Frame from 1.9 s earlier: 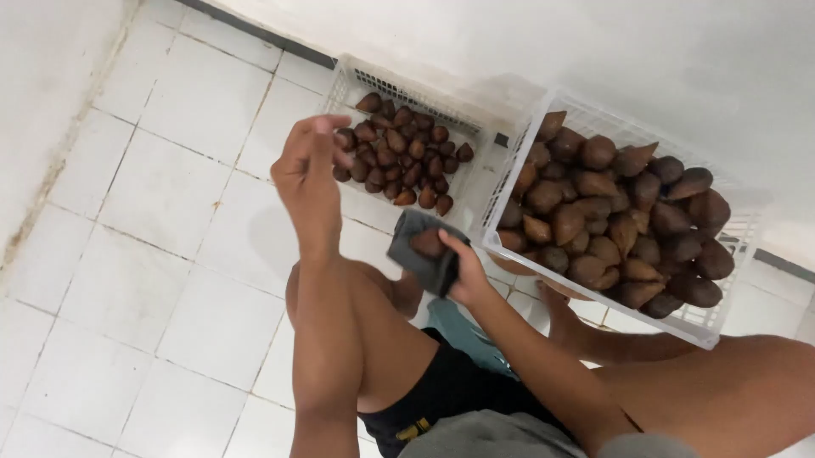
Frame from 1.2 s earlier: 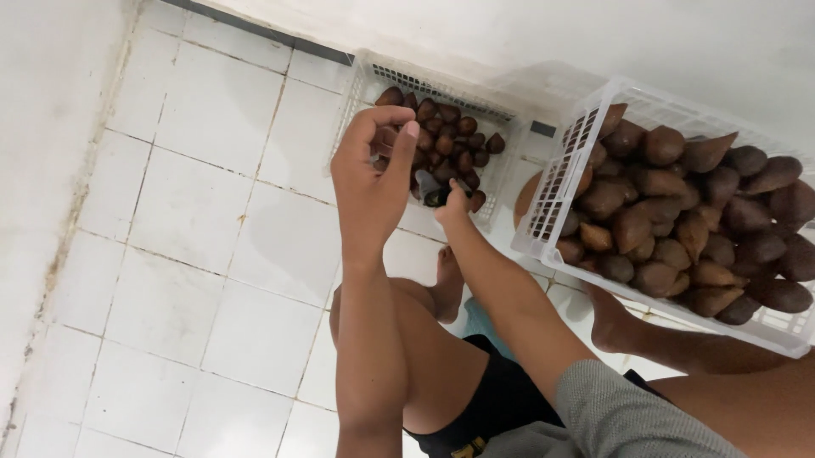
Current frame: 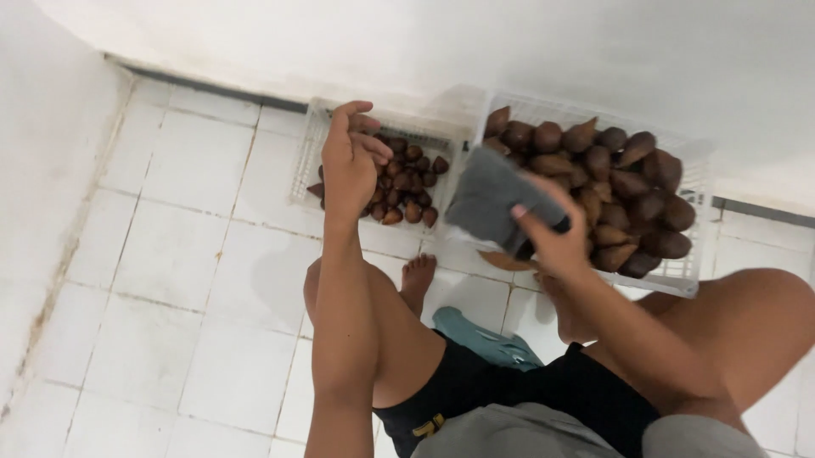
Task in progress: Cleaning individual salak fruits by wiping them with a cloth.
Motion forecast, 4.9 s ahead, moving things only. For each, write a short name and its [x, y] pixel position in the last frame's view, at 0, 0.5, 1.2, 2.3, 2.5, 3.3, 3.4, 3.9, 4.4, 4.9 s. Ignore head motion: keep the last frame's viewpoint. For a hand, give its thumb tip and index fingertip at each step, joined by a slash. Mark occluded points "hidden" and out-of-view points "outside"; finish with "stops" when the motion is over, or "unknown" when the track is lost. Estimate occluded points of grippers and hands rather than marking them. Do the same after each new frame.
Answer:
grey folded cloth: [497, 204] [717, 140] outside [786, 146] [739, 149] [656, 151] [655, 150] [648, 153] [645, 158] [655, 189]
brown salak fruit: hidden hidden hidden [626, 175] [567, 140] [633, 176] [627, 177] [613, 168] [615, 180] [627, 190]
left hand: [349, 130]/[367, 108] [489, 136]/[495, 123] [588, 204]/[590, 195] [627, 183]/[643, 156] [560, 133]/[554, 120] [631, 197]/[630, 161] [626, 195]/[623, 161] [613, 183]/[604, 157] [608, 197]/[610, 176] [630, 201]/[639, 165]
right hand: [510, 207]/[522, 178] [756, 125]/[734, 131] outside outside [765, 146]/[772, 138] [664, 184]/[664, 151] [658, 185]/[660, 153] [633, 194]/[653, 155] [642, 195]/[658, 158] [701, 165]/[668, 177]

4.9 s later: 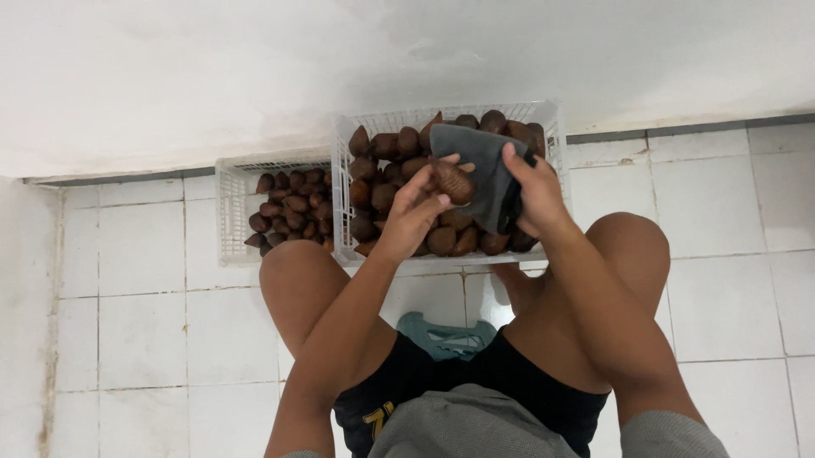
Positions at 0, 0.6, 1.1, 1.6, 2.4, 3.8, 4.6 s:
grey folded cloth: [481, 172] [459, 148] [469, 175] [461, 159] [466, 168] [455, 168] [462, 156]
brown salak fruit: [452, 182] [436, 174] [455, 195] [439, 180] [436, 185] [442, 192] [438, 183]
left hand: [455, 193]/[457, 155] [440, 176]/[436, 164] [452, 199]/[457, 183] [440, 179]/[437, 163] [426, 175]/[439, 148] [433, 182]/[447, 156] [418, 169]/[420, 165]
right hand: [505, 141]/[493, 156] [466, 178]/[465, 138] [461, 151]/[452, 166] [474, 172]/[462, 144] [482, 163]/[467, 143] [463, 177]/[452, 150] [480, 168]/[473, 137]

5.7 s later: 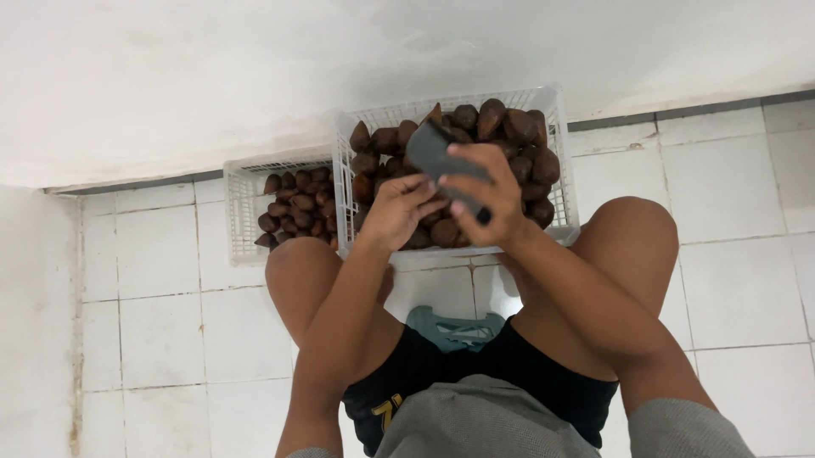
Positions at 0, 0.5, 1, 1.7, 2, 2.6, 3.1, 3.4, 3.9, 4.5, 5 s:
grey folded cloth: [443, 163] [448, 167] [452, 156] [461, 160] [457, 156] [430, 161] [473, 185] [463, 145] [475, 173] [449, 174] [460, 169]
brown salak fruit: [430, 187] [454, 185] [444, 189] [459, 178] [452, 176] [460, 189] [467, 199] [443, 180] [443, 163] [458, 200] [453, 171]
left hand: [434, 184]/[444, 181] [453, 198]/[459, 180] [454, 195]/[447, 180] [448, 188]/[451, 167] [447, 186]/[443, 163] [432, 183]/[431, 172] [463, 210]/[465, 196] [442, 190]/[438, 174] [435, 178]/[421, 164] [443, 196]/[446, 207] [448, 188]/[441, 172]
right hand: [455, 205]/[440, 180] [456, 142]/[446, 150] [470, 169]/[452, 157] [493, 150]/[460, 144] [471, 134]/[457, 132] [413, 218]/[402, 178] [465, 156]/[458, 167] [466, 169]/[462, 142] [483, 120]/[466, 142] [444, 164]/[445, 163] [479, 129]/[458, 140]

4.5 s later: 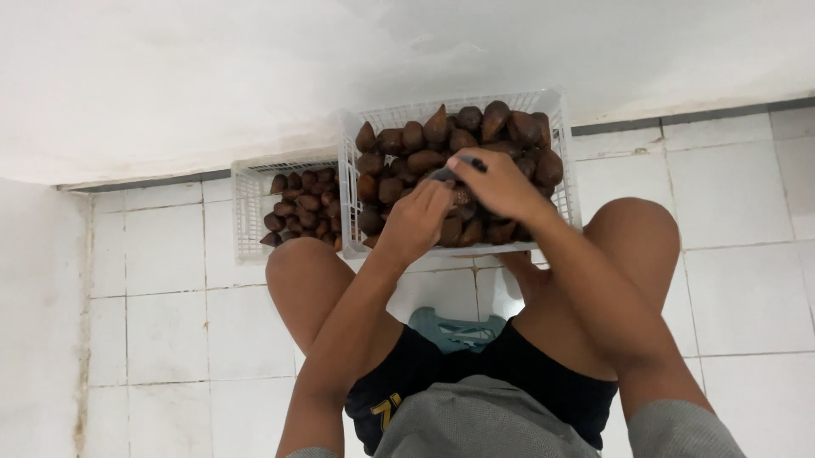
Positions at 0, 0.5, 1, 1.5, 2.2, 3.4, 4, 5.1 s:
grey folded cloth: [452, 173] [464, 169] [440, 169] [463, 167] [467, 201] [474, 183] [436, 168] [453, 167]
brown salak fruit: [461, 198] [456, 170] [433, 196] [455, 171] [458, 198] [467, 187] hidden hidden
left hand: [447, 195]/[449, 205] [451, 187]/[444, 171] [439, 198]/[437, 192] [448, 183]/[430, 155] [452, 204]/[459, 192] [453, 193]/[461, 169] [441, 192]/[437, 183] [440, 191]/[434, 183]
right hand: [448, 163]/[449, 163] [482, 128]/[462, 140] [454, 192]/[435, 171] [479, 129]/[462, 137] [442, 162]/[432, 170] [466, 144]/[450, 165] [441, 170]/[430, 158] [445, 212]/[433, 182]

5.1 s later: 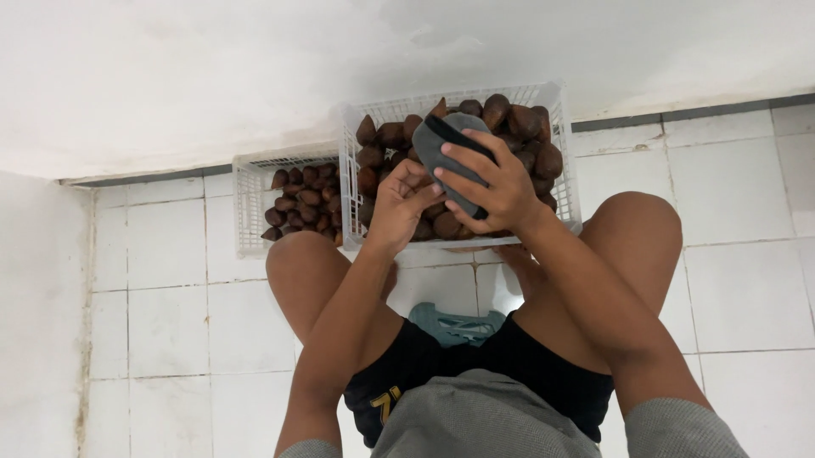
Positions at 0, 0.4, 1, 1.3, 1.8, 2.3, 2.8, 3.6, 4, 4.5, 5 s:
grey folded cloth: [453, 158] [488, 141] [496, 133] [463, 159] [469, 154] [463, 160] [430, 156] [495, 133] [492, 135] [471, 150] [455, 156]
brown salak fruit: hidden [419, 148] [426, 159] [439, 165] [423, 167] [399, 161] [402, 173] [392, 181] [387, 179] [382, 201] [357, 182]
left hand: [440, 183]/[434, 175] [400, 165]/[394, 157] [403, 174]/[397, 163] [443, 185]/[425, 150] [423, 175]/[410, 149] [399, 168]/[387, 139] [399, 170]/[393, 142] [380, 169]/[390, 154] [373, 171]/[384, 148] [366, 172]/[397, 182] [348, 169]/[355, 156]
right hand: [445, 203]/[433, 172] [541, 92]/[478, 104] [502, 117]/[515, 105] [467, 138]/[458, 138] [479, 137]/[473, 138] [472, 153]/[469, 123] [442, 186]/[434, 150] [521, 115]/[516, 112] [523, 118]/[518, 116] [490, 126]/[494, 128] [467, 138]/[476, 140]

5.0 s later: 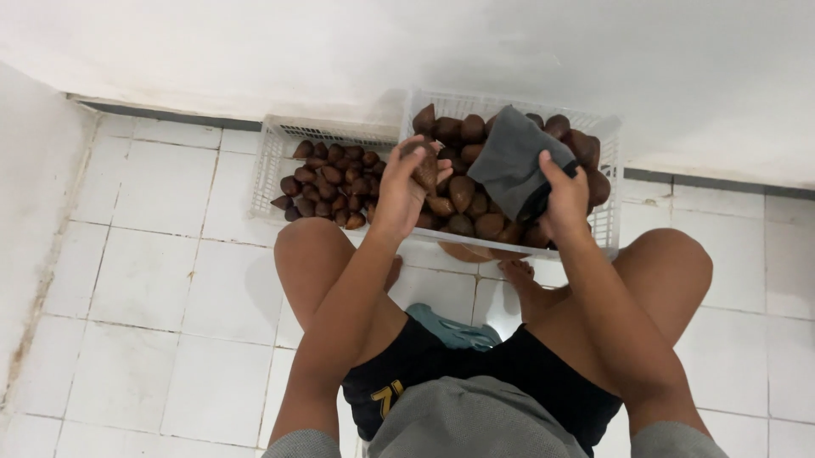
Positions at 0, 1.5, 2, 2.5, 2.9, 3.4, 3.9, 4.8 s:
grey folded cloth: [521, 162] hidden hidden [296, 173] [530, 117] [691, 124] [697, 132] [708, 143]
left hand: [419, 149]/[424, 139] [248, 152]/[238, 136] [260, 142]/[246, 126] [194, 148]/[213, 136] [323, 140]/[326, 132] [446, 148]/[447, 139] [497, 204]/[487, 202] [486, 207]/[487, 217]
right hand: [540, 147]/[544, 151] [345, 199]/[362, 210] [329, 198]/[342, 200] [307, 183]/[319, 147] [536, 135]/[562, 93] [705, 136]/[732, 108] [710, 147]/[735, 113] [721, 158]/[748, 127]

